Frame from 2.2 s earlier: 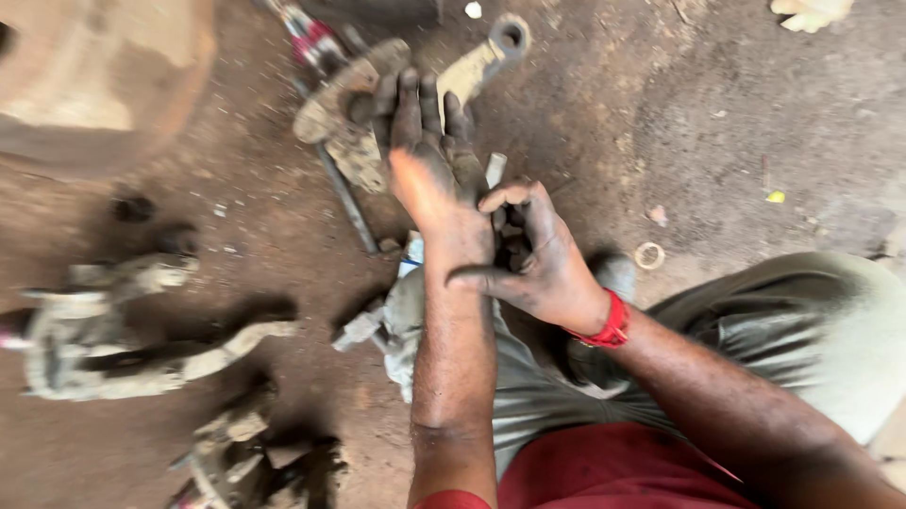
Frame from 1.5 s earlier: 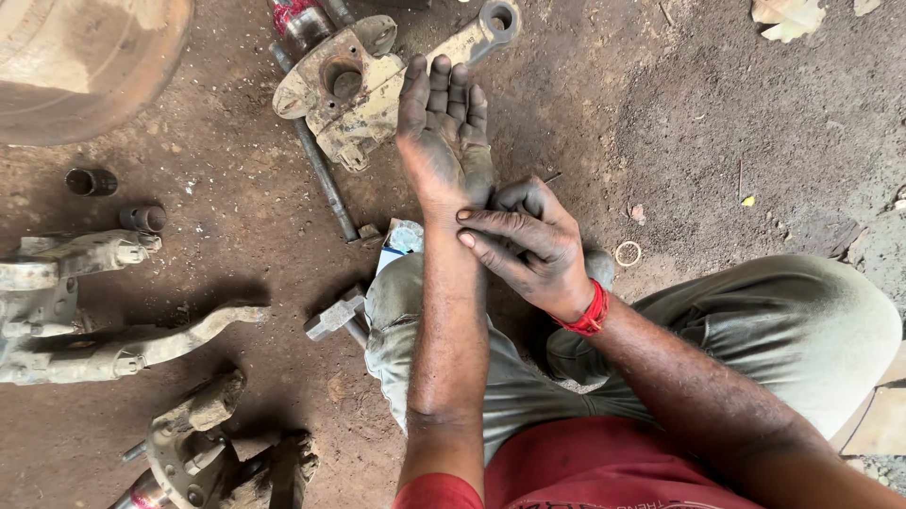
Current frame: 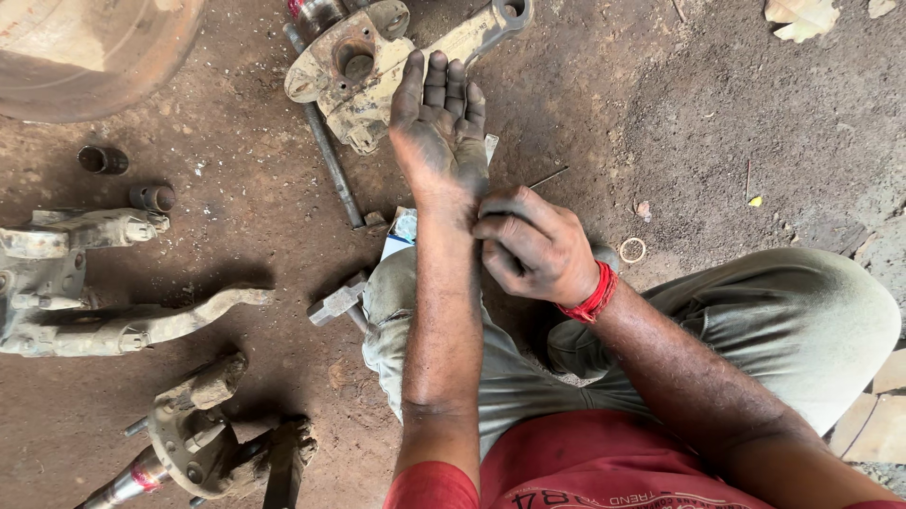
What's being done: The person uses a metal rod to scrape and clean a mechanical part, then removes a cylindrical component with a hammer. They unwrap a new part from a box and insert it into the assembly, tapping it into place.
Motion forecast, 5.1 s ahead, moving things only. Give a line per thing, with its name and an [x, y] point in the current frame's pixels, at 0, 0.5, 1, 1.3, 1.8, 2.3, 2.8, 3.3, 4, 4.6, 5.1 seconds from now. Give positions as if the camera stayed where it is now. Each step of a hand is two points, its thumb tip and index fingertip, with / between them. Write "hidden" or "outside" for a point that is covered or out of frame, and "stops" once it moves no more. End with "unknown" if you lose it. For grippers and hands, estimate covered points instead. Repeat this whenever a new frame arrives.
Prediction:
beige steering knuckle with spindle and eye arm: [365, 76] [365, 76] [365, 76] [365, 76] [365, 76] [365, 76] [365, 76] [365, 76] [365, 76] [401, 72] [381, 72]
thin looped metal wire rod: [546, 178] [546, 178] [546, 178] [546, 178] [546, 178] [546, 178] [546, 178] [546, 178] [546, 178] [533, 187] [527, 190]
left hand: [412, 78]/[421, 52] [405, 84]/[416, 54] [389, 84]/[394, 53] [390, 81]/[399, 53] [394, 74]/[409, 50] [413, 62]/[412, 50] [421, 62]/[424, 48] [409, 70]/[409, 56] [400, 77]/[416, 63] [346, 15]/[311, 17] [303, 26]/[294, 34]
right hand: [490, 235]/[477, 226] [476, 250]/[458, 234] [451, 250]/[447, 213] [452, 241]/[448, 212] [454, 235]/[461, 207] [444, 232]/[445, 206] [484, 190]/[467, 187] [442, 236]/[462, 200] [465, 242]/[461, 228] [505, 210]/[509, 229] [495, 201]/[502, 208]

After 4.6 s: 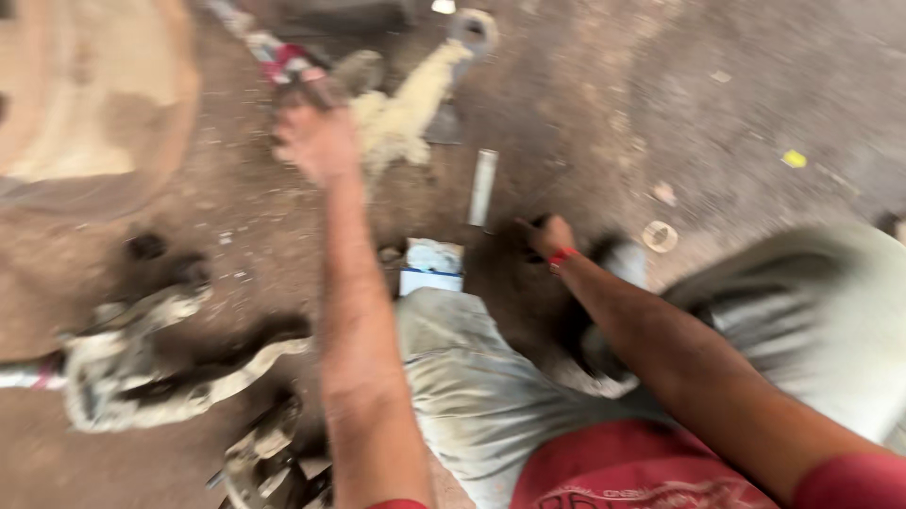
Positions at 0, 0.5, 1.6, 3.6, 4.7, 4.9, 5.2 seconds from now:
beige steering knuckle with spindle and eye arm: [382, 116] [363, 124] [366, 130] [380, 141] [371, 118] [383, 127] [421, 153]
thin looped metal wire rod: [535, 200] [536, 196] [356, 104] [463, 195] [469, 99] [432, 53] [426, 74]
left hand: [316, 81]/[287, 87] [277, 105]/[273, 110] [280, 135]/[276, 144] [290, 108]/[251, 116] [296, 102]/[281, 119] [313, 127]/[276, 142] [388, 166]/[334, 175]
right hand: [516, 221]/[524, 238] [505, 213]/[514, 217] [381, 93]/[392, 87] [503, 197]/[487, 177] [516, 118]/[529, 101] [486, 78]/[503, 67] [465, 96]/[477, 83]

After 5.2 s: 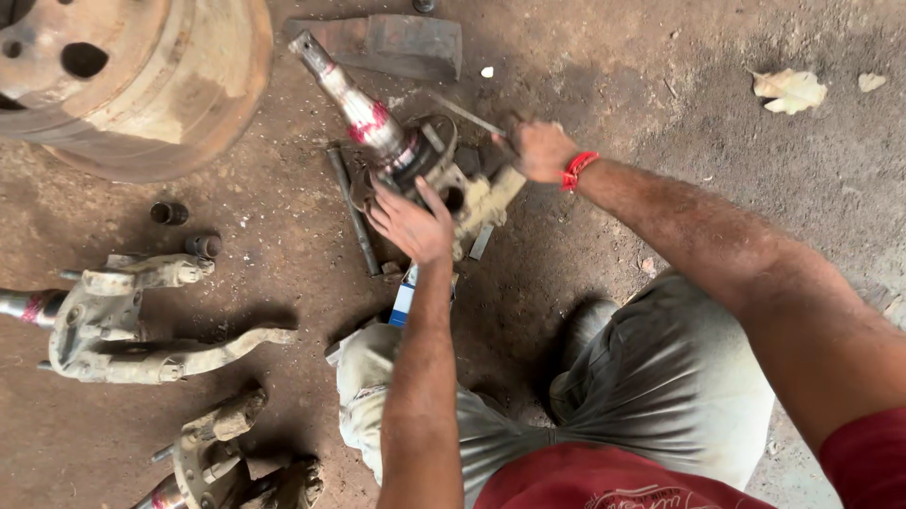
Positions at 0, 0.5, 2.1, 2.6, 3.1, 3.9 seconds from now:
beige steering knuckle with spindle and eye arm: [446, 177] [445, 196] [456, 195] [454, 203] [458, 202] [426, 195]
thin looped metal wire rod: [464, 113] [488, 86] hidden hidden [606, 160] [606, 160]
left hand: [417, 180]/[367, 178] [478, 250]/[430, 238] [421, 152]/[398, 124] [432, 151]/[404, 118] [429, 140]/[392, 109] [313, 57]/[287, 76]
right hand: [494, 136]/[506, 129] [509, 114]/[522, 113] [563, 96]/[573, 98] unknown

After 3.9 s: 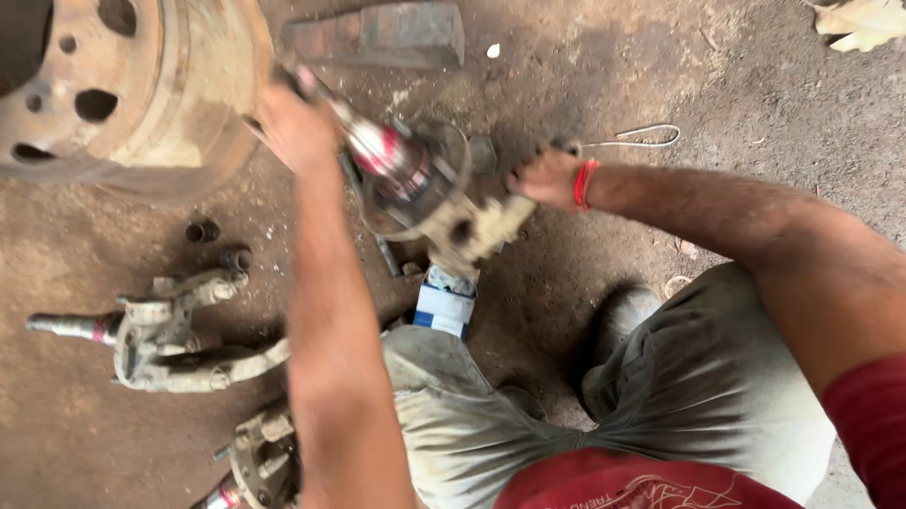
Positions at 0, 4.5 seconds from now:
beige steering knuckle with spindle and eye arm: [439, 198] [395, 150]
left hand: [310, 73]/[289, 94] [411, 259]/[385, 234]
right hand: [539, 194]/[520, 181] [481, 129]/[463, 106]

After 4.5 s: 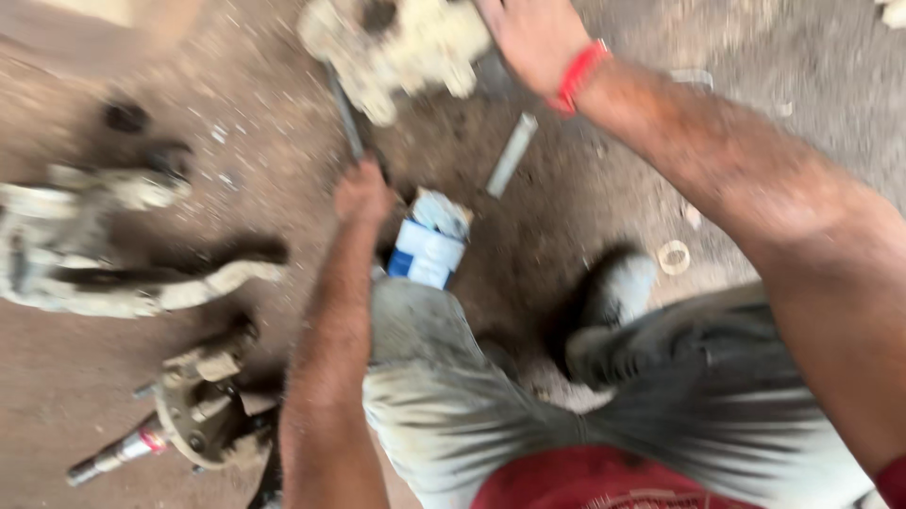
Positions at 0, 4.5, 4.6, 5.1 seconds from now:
left hand: [392, 189]/[364, 156] [409, 189]/[400, 178] [406, 193]/[401, 173] [416, 207]/[411, 163]

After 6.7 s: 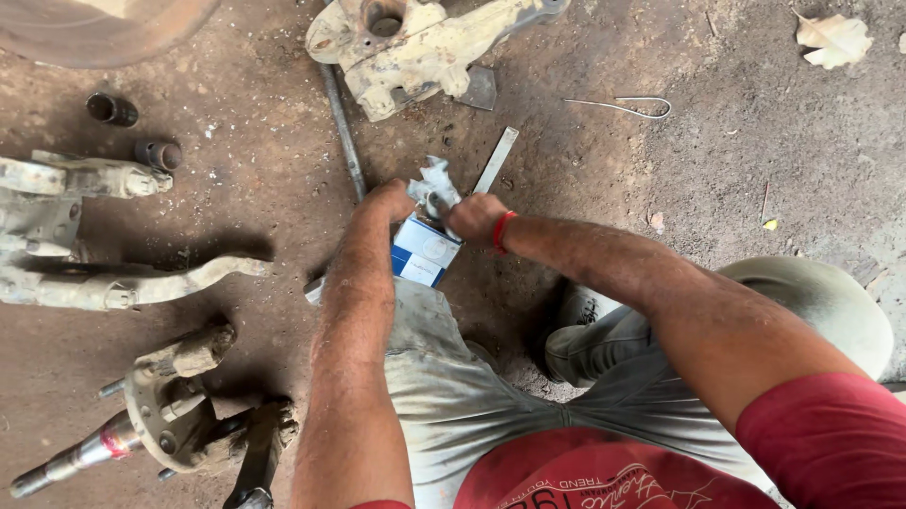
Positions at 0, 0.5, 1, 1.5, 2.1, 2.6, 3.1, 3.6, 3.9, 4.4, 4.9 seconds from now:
blue and white cardboard box: [422, 250] [427, 254] [448, 256] stops
plastic-wrapped metal bushing: [440, 206] [438, 219] [484, 161] [488, 141] [498, 136] [497, 114] [485, 112] [493, 135] [496, 136] [498, 184] [443, 152]
crumpled plastic packing wrap: [432, 184] [417, 189] [408, 192] stops
left hand: [417, 202]/[408, 194] [402, 209]/[399, 194] [464, 138]/[491, 125] [497, 154]/[489, 109] [488, 139]/[476, 101] [495, 125]/[484, 92] [485, 139]/[473, 98] [481, 131]/[484, 108] [474, 135]/[477, 108] [488, 148]/[509, 147] [412, 120]/[437, 122]
right hand: [458, 221]/[453, 211] [440, 201]/[441, 203] [509, 172]/[495, 158] [508, 162]/[492, 168] [531, 134]/[526, 114] [549, 91]/[552, 80] [514, 107]/[523, 116] [521, 132]/[527, 130] [535, 152]/[545, 147] [518, 193]/[513, 184] [530, 146]/[519, 113]

